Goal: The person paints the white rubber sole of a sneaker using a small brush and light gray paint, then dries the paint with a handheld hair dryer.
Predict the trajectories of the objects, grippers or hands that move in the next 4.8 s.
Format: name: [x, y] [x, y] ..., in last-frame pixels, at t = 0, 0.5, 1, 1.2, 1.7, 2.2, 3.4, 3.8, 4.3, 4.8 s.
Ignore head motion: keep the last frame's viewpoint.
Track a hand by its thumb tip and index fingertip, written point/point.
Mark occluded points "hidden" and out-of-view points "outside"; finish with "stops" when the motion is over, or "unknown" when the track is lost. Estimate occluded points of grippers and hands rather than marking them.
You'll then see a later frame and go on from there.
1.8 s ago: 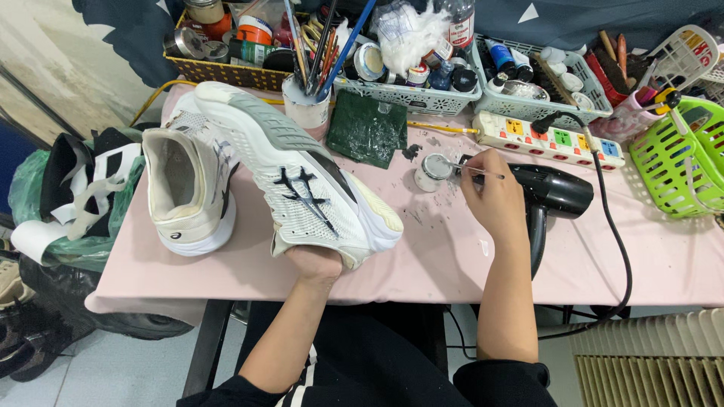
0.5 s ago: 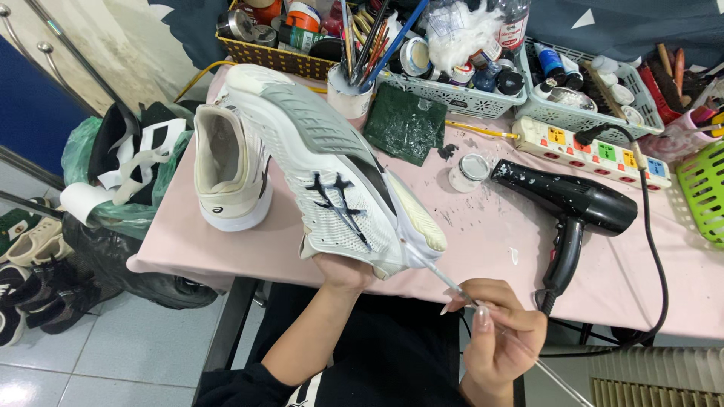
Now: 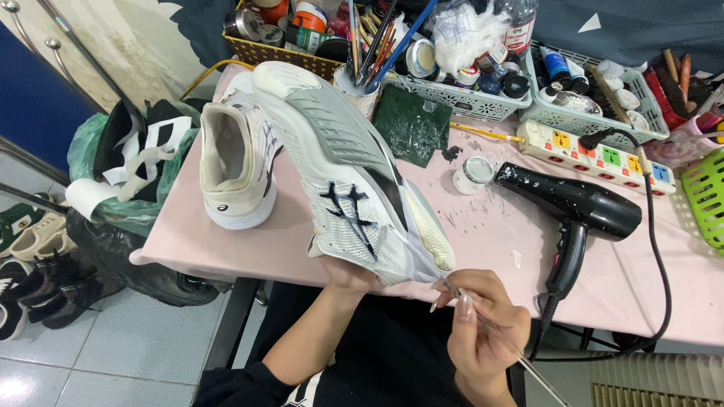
white sneaker with gray sole panel: [348, 179] [353, 179] [353, 181] [356, 181] [359, 184] [359, 181] [391, 140] [410, 143] [416, 149] [416, 148]
thin clear-handled paintbrush: [496, 330] [486, 322] [493, 331] [476, 317] [504, 338] [473, 311] [494, 175] [578, 183] [538, 158] [545, 163]
left hand: [325, 221]/[360, 204] [326, 222]/[360, 202] [325, 222]/[359, 203] [328, 221]/[357, 203] [325, 223]/[359, 204] [328, 213]/[361, 192] [345, 133]/[381, 133] [367, 134]/[405, 139] stops
right hand: [469, 297]/[479, 288] [453, 285]/[465, 286] [453, 290]/[464, 289] [448, 288]/[462, 288] [464, 299]/[470, 296] [447, 285]/[458, 286] [476, 174]/[480, 171] [570, 172]/[577, 179] [520, 148]/[531, 150] [518, 151]/[533, 152]

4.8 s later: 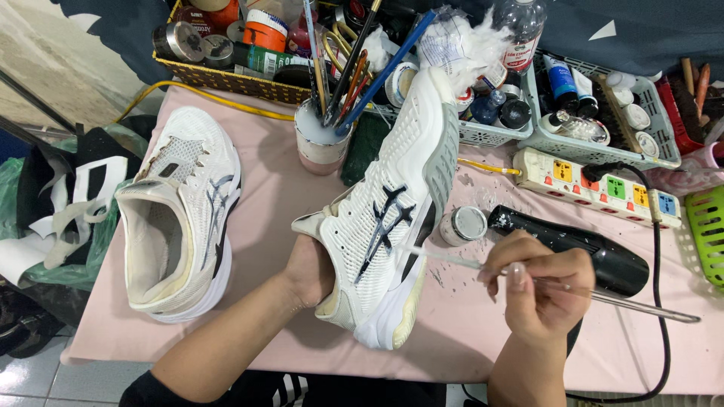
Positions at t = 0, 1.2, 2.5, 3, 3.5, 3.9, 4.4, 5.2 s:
white sneaker with gray sole panel: [393, 215] [390, 215] [396, 220] [392, 218] [385, 213] [380, 212] [374, 207] [371, 211]
thin clear-handled paintbrush: [551, 284] [570, 286] [544, 305] [547, 308] [480, 321] [485, 329] [498, 321] [508, 227]
right hand: [517, 259]/[535, 263] [561, 262]/[578, 266] [522, 269]/[534, 277] [523, 275]/[535, 281] [466, 315]/[479, 316] [474, 321]/[484, 319] [490, 305]/[493, 303] [516, 220]/[523, 226]

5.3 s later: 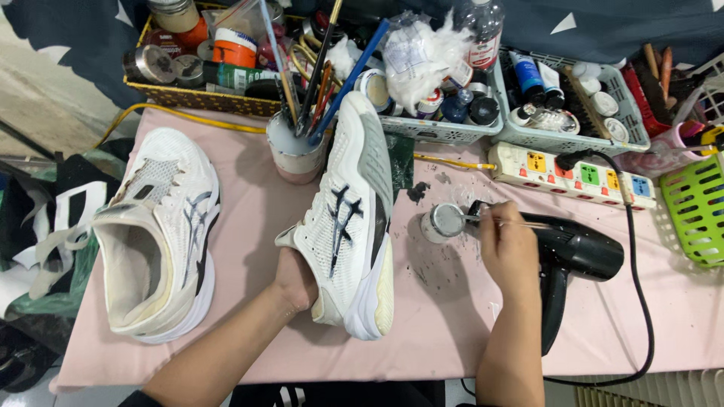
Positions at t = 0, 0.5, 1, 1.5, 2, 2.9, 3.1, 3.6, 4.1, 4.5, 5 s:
thin clear-handled paintbrush: [500, 220] [545, 232] [453, 308] [459, 321] [458, 322] [449, 279] [441, 285] [465, 295] [442, 285] [469, 312] [455, 324]
right hand: [485, 213]/[492, 218] [533, 213]/[537, 224] [438, 280]/[432, 290] [428, 283]/[437, 284] [432, 292]/[442, 295] [423, 248]/[434, 249] [420, 256]/[431, 261] [439, 271]/[446, 269] [417, 252]/[428, 256] [430, 273]/[443, 279] [421, 286]/[435, 291]

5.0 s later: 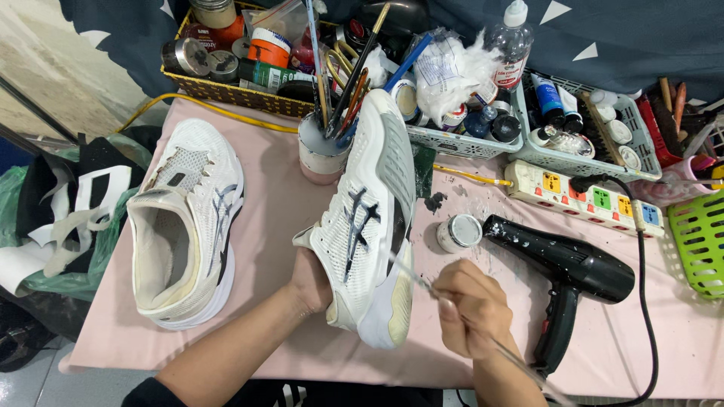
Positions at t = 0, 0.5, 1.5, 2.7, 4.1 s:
white sneaker with gray sole panel: [368, 223] [366, 222] [363, 245] [361, 290] [361, 303]
thin clear-handled paintbrush: [481, 332] [586, 301] hidden hidden hidden
black hair dryer: [566, 259] [566, 259] [566, 259] [671, 391] [636, 393]
left hand: [327, 216]/[371, 219] [328, 216]/[370, 215] [320, 249]/[360, 241] [304, 294]/[353, 276] [306, 299]/[356, 286]
right hand: [447, 293]/[461, 299] [616, 299]/[597, 302] [475, 259]/[485, 248] [597, 374]/[690, 377] [599, 389]/[671, 383]

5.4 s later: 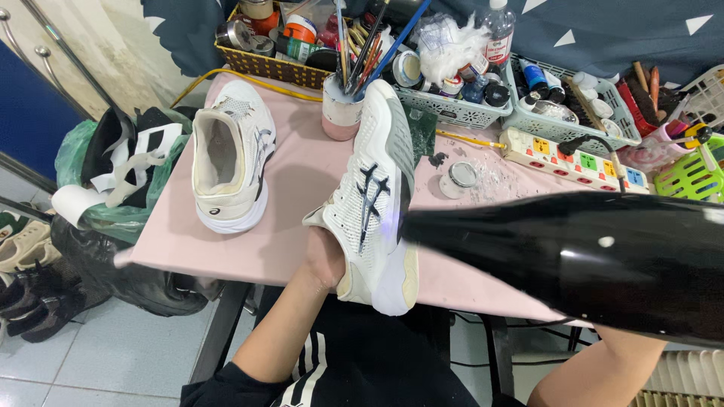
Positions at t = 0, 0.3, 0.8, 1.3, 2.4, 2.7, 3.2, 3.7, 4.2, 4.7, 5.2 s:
white sneaker with gray sole panel: [374, 199] [373, 198] [374, 199] [375, 199] [374, 194] [372, 193] [379, 193] [387, 193] [392, 195] [393, 188] [376, 180]
black hair dryer: [600, 260] [599, 276] [600, 260] [602, 245] [602, 284] [600, 284] [602, 303] [610, 306] [610, 301] [614, 269] [617, 265]
left hand: [330, 198]/[367, 185] [331, 196]/[369, 186] [330, 196]/[369, 187] [333, 199]/[372, 188] [329, 196]/[364, 185] [330, 191]/[367, 180] [339, 186]/[374, 169] [347, 192]/[378, 180] [354, 196]/[384, 183] [359, 189]/[380, 173] [338, 174]/[369, 165]
right hand: [592, 249]/[665, 229] [601, 245]/[676, 226] [606, 245]/[677, 229] [593, 254]/[658, 242] [615, 250]/[676, 242] [618, 248]/[678, 241] [602, 249]/[656, 245] [603, 247]/[654, 243] [605, 243]/[652, 241] [593, 246]/[636, 246] [595, 248]/[636, 251]

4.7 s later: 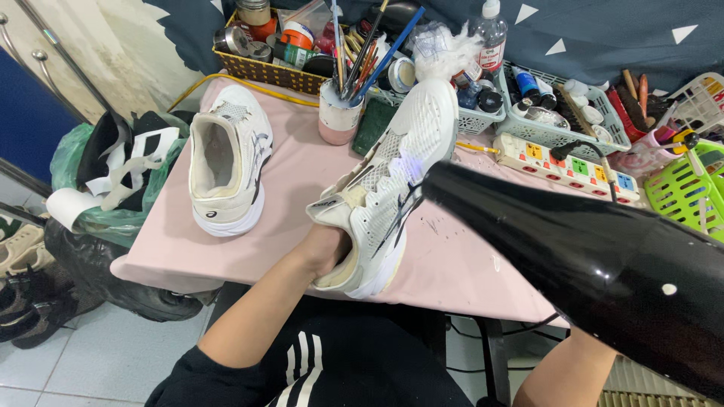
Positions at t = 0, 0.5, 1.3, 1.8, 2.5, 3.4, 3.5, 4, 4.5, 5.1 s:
white sneaker with gray sole panel: [394, 190] [378, 181] [376, 185] [376, 187] [374, 190] [372, 172] [374, 172] [379, 169] [371, 171] [366, 181]
black hair dryer: [611, 271] [613, 267] [586, 302] [598, 291] [606, 296] [610, 192] [605, 197] [580, 223] [596, 186] [549, 174]
left hand: [361, 190]/[382, 174] [340, 175]/[371, 167] [331, 173]/[370, 168] [328, 179]/[366, 174] [327, 178]/[368, 169] [332, 166]/[368, 167] [332, 164]/[371, 168] [348, 156]/[383, 156] [338, 161]/[372, 162] [327, 173]/[366, 179]
right hand: [590, 248]/[632, 249] [592, 251]/[632, 254] [590, 246]/[623, 251] [595, 243]/[626, 248] [593, 239]/[620, 246] [577, 235]/[594, 237] [573, 237]/[587, 241] [551, 254]/[598, 231] [569, 228]/[592, 230] [485, 201]/[497, 181]

